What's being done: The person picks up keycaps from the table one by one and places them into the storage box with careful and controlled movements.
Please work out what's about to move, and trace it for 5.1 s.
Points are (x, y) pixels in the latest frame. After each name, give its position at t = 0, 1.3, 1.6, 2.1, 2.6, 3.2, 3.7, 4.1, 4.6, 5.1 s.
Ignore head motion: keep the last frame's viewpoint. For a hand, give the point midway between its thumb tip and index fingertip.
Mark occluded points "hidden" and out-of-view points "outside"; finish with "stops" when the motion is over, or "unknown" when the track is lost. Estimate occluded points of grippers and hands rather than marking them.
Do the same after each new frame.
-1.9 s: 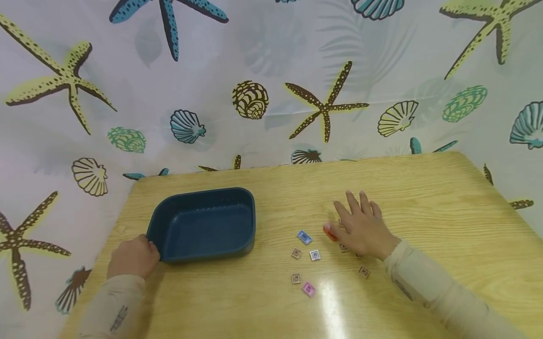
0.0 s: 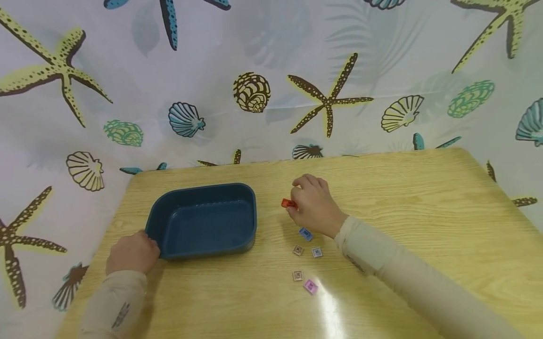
red keycap: (288, 203) (225, 220) (228, 220) stops
blue keycap: (305, 234) (305, 234) (305, 234) (305, 234) (305, 234) (304, 233) (304, 233) (303, 229) (278, 214) (237, 218)
right hand: (293, 206) (231, 211) (236, 208) (275, 200) (311, 205) (303, 232) (305, 233) (304, 228) (281, 216) (243, 216)

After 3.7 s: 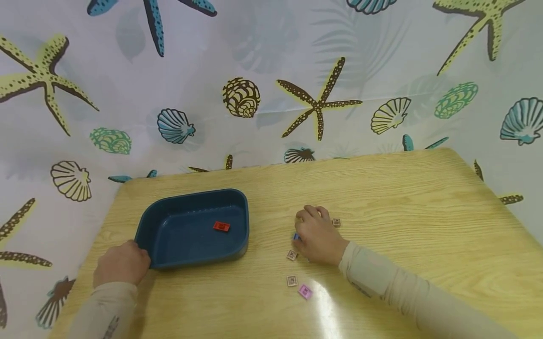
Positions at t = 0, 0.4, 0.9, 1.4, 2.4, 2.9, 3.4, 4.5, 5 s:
blue keycap: (297, 237) (296, 232) (271, 219) (229, 224) (228, 240) stops
right hand: (298, 236) (297, 232) (273, 221) (235, 222) (245, 217) (264, 214) (297, 206) (335, 220) (335, 220)

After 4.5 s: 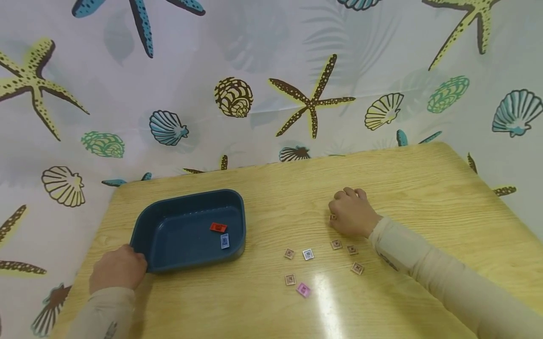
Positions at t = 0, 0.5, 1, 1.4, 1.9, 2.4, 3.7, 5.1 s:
tan square keycap: (333, 219) (333, 216) (298, 206) (234, 211) (221, 225) hidden (235, 211) (235, 211)
right hand: (331, 218) (331, 217) (297, 209) (239, 213) (227, 220) (232, 217) (319, 223) (327, 239)

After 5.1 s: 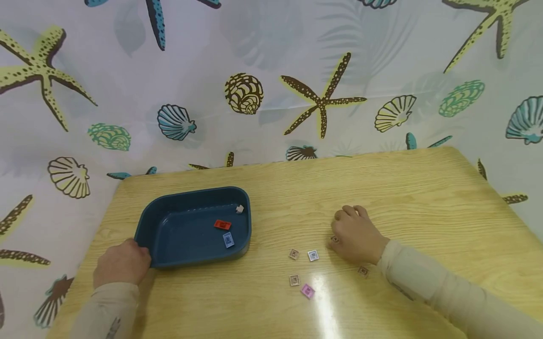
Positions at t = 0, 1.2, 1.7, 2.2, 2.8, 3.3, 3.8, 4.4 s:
tan square keycap: (334, 240) hidden (235, 225) stops
right hand: (333, 240) (247, 221) (243, 215) (269, 213) (304, 224) (318, 247) (319, 255) (320, 247)

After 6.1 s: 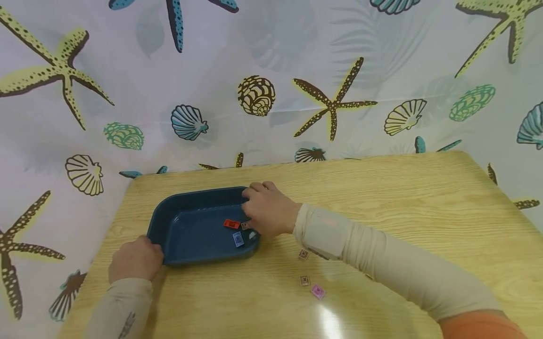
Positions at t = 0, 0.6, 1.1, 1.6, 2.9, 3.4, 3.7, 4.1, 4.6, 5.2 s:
tan square keycap: (367, 254) (367, 254) (367, 254) (367, 254) (365, 249) (337, 227) (291, 214) (248, 220) (246, 227) (247, 235)
right hand: (251, 217) (267, 213) (305, 213) (350, 224) (365, 247) (338, 228) (295, 217) (254, 220) (250, 219) (270, 213)

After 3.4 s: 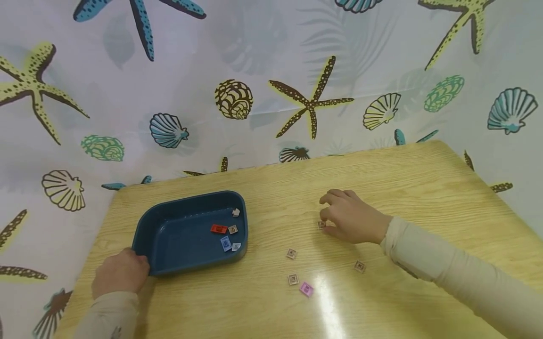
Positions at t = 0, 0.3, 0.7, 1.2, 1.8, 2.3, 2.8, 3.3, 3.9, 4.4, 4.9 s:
tan square keycap: (322, 224) (275, 214) (233, 223) (232, 231) (233, 238) stops
tan square keycap: (360, 266) (360, 266) (360, 266) (360, 266) (360, 266) (360, 266) (360, 266) (361, 265) (362, 266) (355, 254) (286, 213)
right hand: (322, 225) (279, 217) (239, 222) (235, 222) (254, 215) (286, 221) (329, 232) (358, 259) (359, 265) (354, 253) (288, 215)

